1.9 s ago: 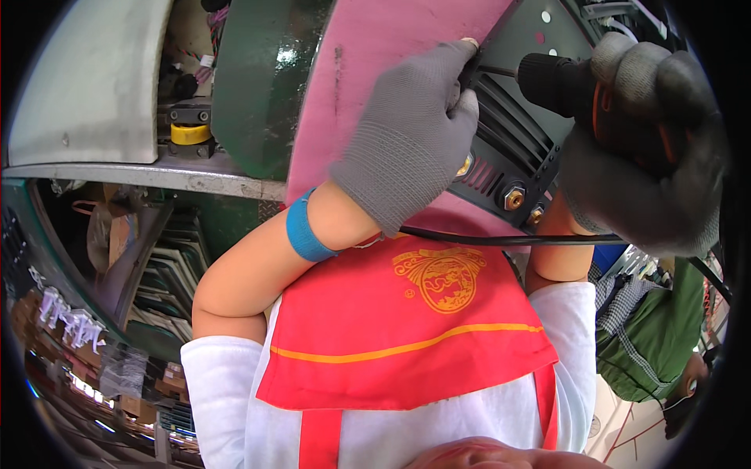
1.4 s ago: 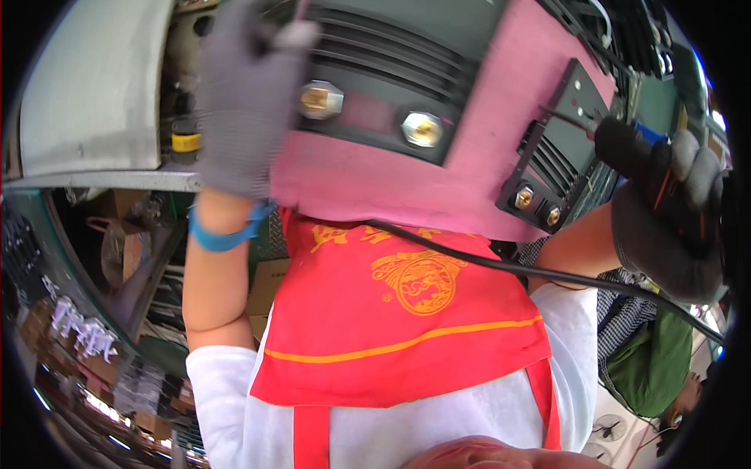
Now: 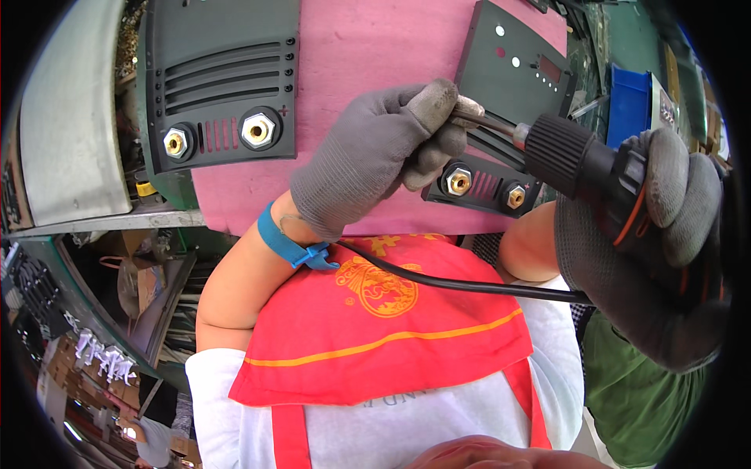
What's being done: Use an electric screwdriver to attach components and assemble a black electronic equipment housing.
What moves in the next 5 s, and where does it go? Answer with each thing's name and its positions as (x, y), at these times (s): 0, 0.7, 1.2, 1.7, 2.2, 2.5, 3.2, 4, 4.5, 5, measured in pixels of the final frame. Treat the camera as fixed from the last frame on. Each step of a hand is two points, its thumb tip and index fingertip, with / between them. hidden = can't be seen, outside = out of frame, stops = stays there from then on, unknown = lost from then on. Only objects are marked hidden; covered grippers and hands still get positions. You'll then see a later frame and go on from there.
orange and black electric screwdriver: (640, 202) (625, 193) (603, 163) (566, 152) (607, 162) (632, 169) (639, 154) (625, 143) (610, 143) (604, 150)
black vented housing panel with brass terminals: (510, 103) (511, 123) (506, 119) (507, 108) (508, 119) (508, 119) (508, 119) (516, 121) stops
left hand: (443, 72)/(472, 122) (443, 145)/(440, 91) (445, 147)/(438, 106) (447, 146)/(443, 110) (427, 95)/(439, 82) (429, 60)/(458, 66) (436, 57)/(466, 105) (455, 143)/(454, 85) (459, 134)/(460, 93) (459, 135)/(460, 97)

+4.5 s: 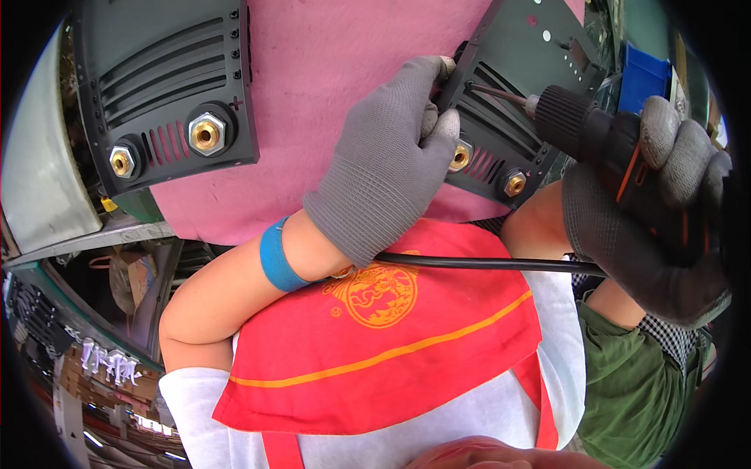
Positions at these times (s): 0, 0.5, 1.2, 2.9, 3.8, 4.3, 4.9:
orange and black electric screwdriver: (643, 166) (626, 158) (671, 186) hidden (644, 138) (620, 119) (690, 189)
left hand: (447, 114)/(448, 64) (447, 115)/(448, 68) (411, 69)/(445, 58) (449, 115)/(448, 49) (448, 107)/(453, 49) (449, 105)/(451, 49) (432, 31)/(452, 42)
right hand: (721, 224)/(708, 170) (691, 224)/(664, 193) unknown

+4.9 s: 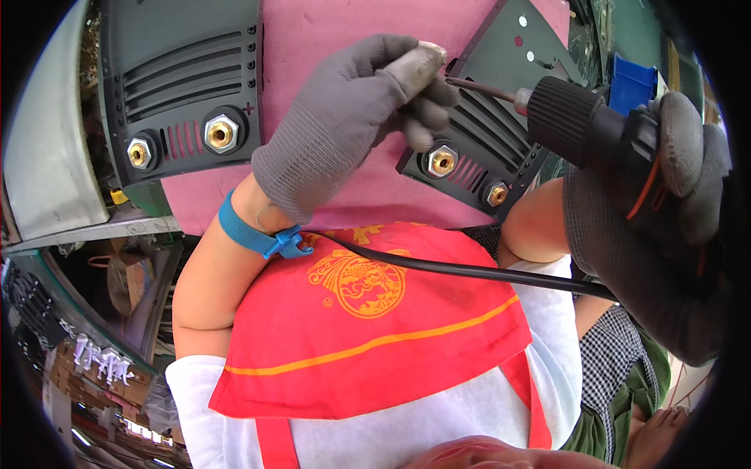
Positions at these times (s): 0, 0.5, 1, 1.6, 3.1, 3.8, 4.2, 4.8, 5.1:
orange and black electric screwdriver: (645, 162) (637, 159) (638, 148) (640, 148) (638, 124) (623, 113) (628, 115) (657, 71) (675, 152)
black vented housing panel with brass terminals: (495, 117) (495, 117) (500, 116) (503, 118) (497, 117) (496, 120) (498, 113) (536, 134) (515, 115)
left hand: (423, 51)/(443, 61) (425, 34)/(455, 95) (447, 116)/(451, 55) (447, 107)/(452, 55) (450, 101)/(451, 59) (444, 108)/(447, 73) (441, 98)/(443, 54) unknown

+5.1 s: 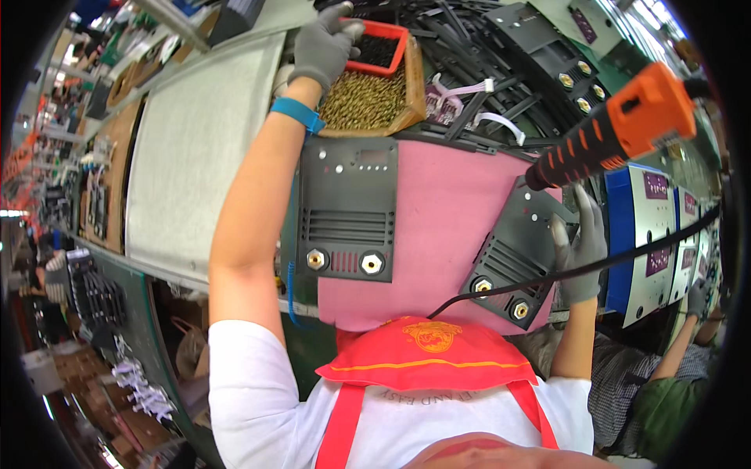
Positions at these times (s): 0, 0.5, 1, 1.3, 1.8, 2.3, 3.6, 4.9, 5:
black vented housing panel with brass terminals: (349, 211) (349, 211) (348, 205) (382, 189) (493, 27) hidden hidden hidden hidden
black vented housing panel with brass terminals: (522, 252) (439, 235) (352, 201) (380, 184) (500, 20) hidden hidden hidden hidden
black plastic strip: hidden hidden hidden hidden hidden hidden (405, 255) (416, 268) (429, 266)
black plastic strip: hidden hidden hidden hidden hidden hidden (485, 221) (420, 252) (431, 247)
black plastic strip: hidden hidden hidden hidden hidden hidden hidden (466, 219) (462, 237)
black plastic strip: hidden hidden hidden hidden hidden hidden hidden (476, 214) (472, 232)
left hand: (357, 25)/(347, 13) (296, 149)/(297, 133) (303, 223)/(303, 208) (318, 200)/(311, 168) (452, 22)/(451, 32) (439, 152)/(448, 130) (391, 267)/(388, 236) (399, 276)/(413, 254) (402, 273)/(421, 253)
right hand: (554, 218)/(580, 190) (495, 256)/(504, 234) (391, 209)/(405, 186) (419, 219)/(442, 173) (540, 37)/(536, 31) (529, 142)/(521, 103) (517, 188)/(514, 158) (431, 270)/(420, 254) (466, 236)/(465, 215)

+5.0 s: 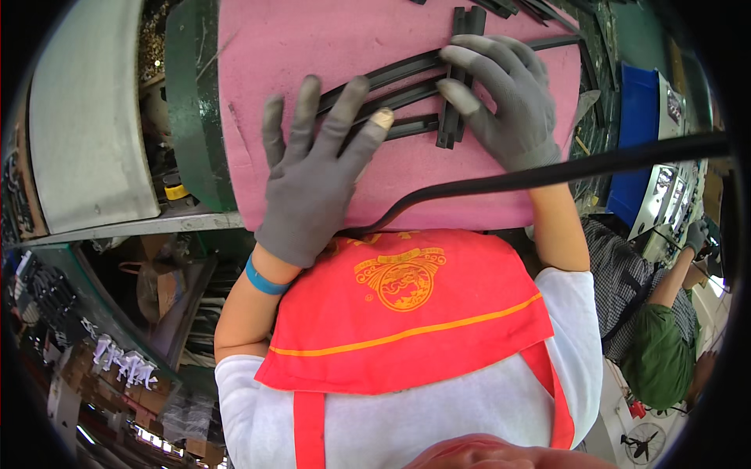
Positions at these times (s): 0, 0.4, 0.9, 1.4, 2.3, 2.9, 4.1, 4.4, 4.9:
black plastic strip: (378, 77) (351, 101) (342, 112) (344, 110) (318, 113) (317, 114) (346, 100) (343, 99) (355, 97)
black plastic strip: (393, 129) (351, 121) (342, 134) (338, 135) (334, 135) (318, 132) (368, 141) stops
black plastic strip: (393, 100) (362, 112) (372, 124) (372, 123) (365, 121) (333, 107) (344, 70) (338, 79) (333, 81)
black plastic strip: (452, 82) (470, 89) (419, 85) (373, 91) (347, 112) (329, 101) (355, 51) (344, 65) (324, 67)
black plastic strip: (468, 76) (447, 109) (447, 109) (477, 115) (479, 152) (370, 75) hidden hidden hidden
left hand: (350, 144)/(378, 109) (309, 146)/(330, 116) (305, 157)/(325, 134) (341, 71)/(363, 56) (293, 137)/(267, 95) (300, 175)/(288, 131) (279, 130)/(273, 95) (266, 129)/(263, 106) (347, 141)/(345, 95)
right hand: (453, 82)/(451, 49) (510, 96)/(499, 66) (417, 64)/(382, 42) (495, 119)/(486, 102) (508, 172)/(504, 153) (358, 109)/(345, 96) (467, 40)/(464, 19) (446, 39)/(446, 25) (400, 59)/(405, 41)

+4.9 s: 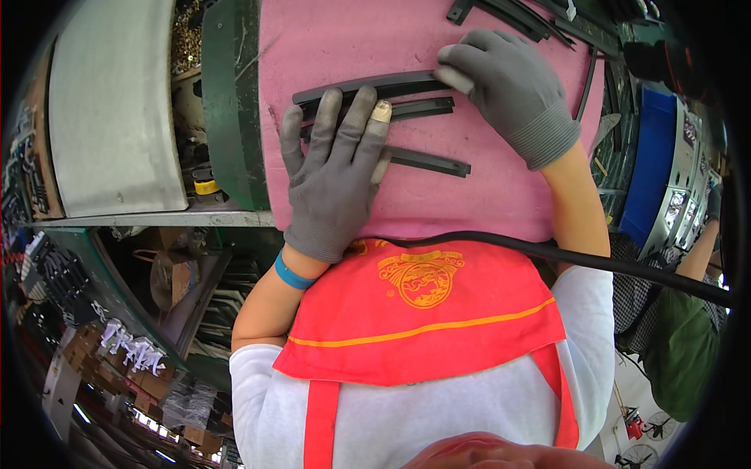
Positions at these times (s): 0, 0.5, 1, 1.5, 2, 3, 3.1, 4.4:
black plastic strip: (393, 111) (392, 118) (412, 112) (418, 115) (356, 135) (387, 128) (374, 129) (374, 129)
black plastic strip: (401, 156) (401, 156) (401, 156) (401, 156) (389, 150) (374, 145) (367, 144) (367, 144)
black plastic strip: (373, 94) (377, 97) (424, 70) (455, 81) (367, 120) (451, 119) (439, 115) (439, 115)
black plastic strip: (370, 82) (347, 88) (394, 60) (432, 65) (328, 95) stops
black plastic strip: hidden hidden (442, 31) (524, 125) (535, 133) (535, 133) (516, 168) (526, 171)
black plastic strip: (485, 2) (485, 2) (485, 2) (485, 2) (485, 2) (485, 2) (485, 2) (485, 54)
black plastic strip: hidden hidden (633, 120) hidden hidden hidden (634, 132) (572, 56)
left hand: (381, 153)/(383, 109) (366, 135)/(365, 109) (403, 97)/(407, 78) (420, 99)/(412, 62) (384, 157)/(390, 112) (433, 157)/(439, 132) (470, 164)/(490, 147) (441, 56)/(451, 45)
right hand: (438, 78)/(443, 61) (395, 103)/(397, 81) (469, 73)/(472, 61) (533, 134)/(542, 125) (396, 105)/(391, 91) (609, 114)/(609, 113) (619, 115)/(624, 113) (587, 86)/(586, 70)

